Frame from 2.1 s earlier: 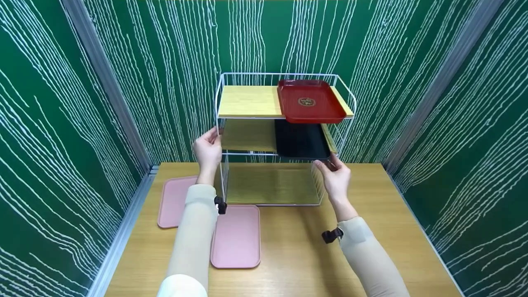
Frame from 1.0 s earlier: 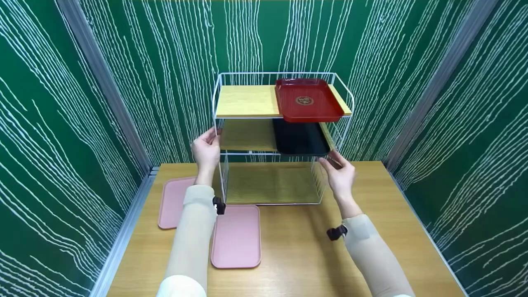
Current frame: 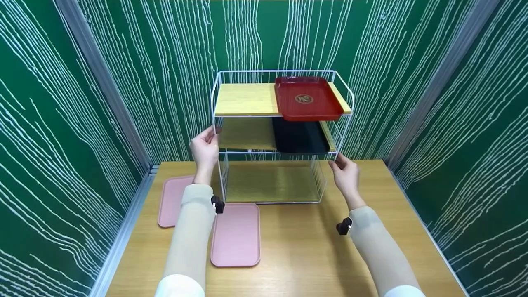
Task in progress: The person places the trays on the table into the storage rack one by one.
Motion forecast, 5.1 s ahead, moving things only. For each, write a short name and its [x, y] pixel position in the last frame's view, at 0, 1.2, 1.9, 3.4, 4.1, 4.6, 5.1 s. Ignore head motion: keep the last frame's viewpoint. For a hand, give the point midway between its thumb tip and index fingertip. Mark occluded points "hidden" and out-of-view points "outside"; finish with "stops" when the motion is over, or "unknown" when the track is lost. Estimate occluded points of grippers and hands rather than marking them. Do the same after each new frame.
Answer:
left hand: [228, 128] [216, 140] [211, 211] [223, 244] stops

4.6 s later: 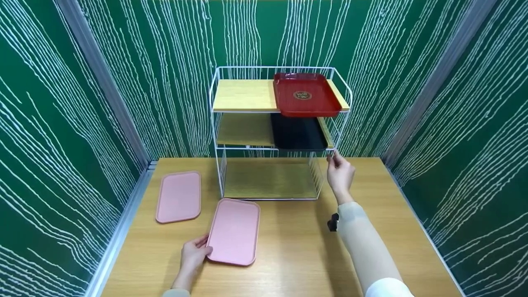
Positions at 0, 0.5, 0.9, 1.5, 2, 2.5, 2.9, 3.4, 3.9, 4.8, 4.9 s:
pink rectangular tray: [234, 231] [234, 231] [234, 231] [238, 233] [247, 225] [259, 211] [266, 200] [274, 199] [280, 198] [287, 194] [287, 193]
left hand: [219, 240] [219, 242] [220, 242] [222, 242] [232, 235] [246, 223] [256, 214] [264, 213] [269, 211] [279, 205] [279, 204]

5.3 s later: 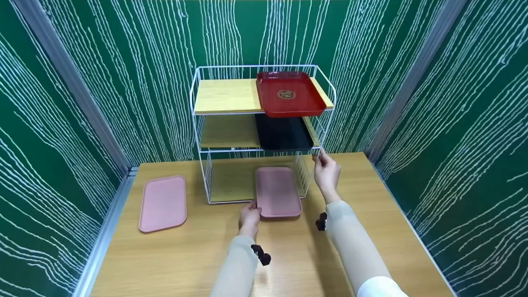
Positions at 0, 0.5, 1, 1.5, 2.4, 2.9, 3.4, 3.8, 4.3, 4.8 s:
pink rectangular tray: [277, 191] [278, 191] [277, 191] [278, 187] [280, 182] stops
left hand: [269, 203] [274, 210] [278, 215] [280, 211] [282, 205] [282, 204] [267, 204] [252, 206] [231, 206] [212, 210]

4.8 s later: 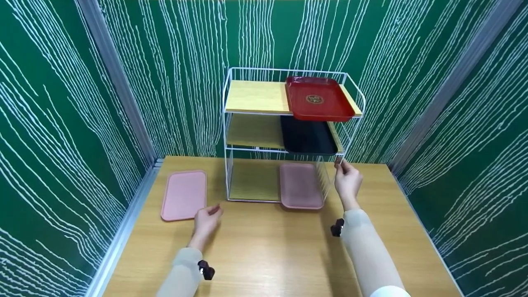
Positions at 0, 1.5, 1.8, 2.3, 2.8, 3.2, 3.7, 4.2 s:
left hand: [230, 206] [173, 212] [173, 213] [170, 218] [169, 219] [172, 219] [178, 219] [176, 221]

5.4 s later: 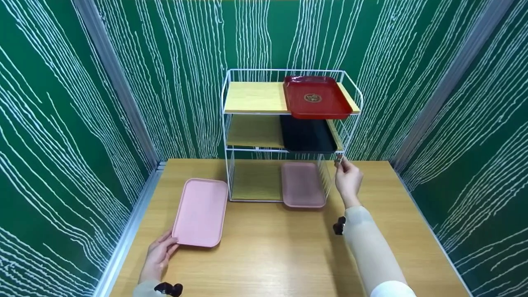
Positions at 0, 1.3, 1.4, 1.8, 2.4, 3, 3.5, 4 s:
pink rectangular tray: [200, 212] [224, 220] [227, 220] [241, 221] [251, 211] [252, 201] [257, 190] [258, 185]
left hand: [186, 232] [207, 233] [209, 233] [221, 230] [235, 224] [241, 218] [248, 207] [250, 200]

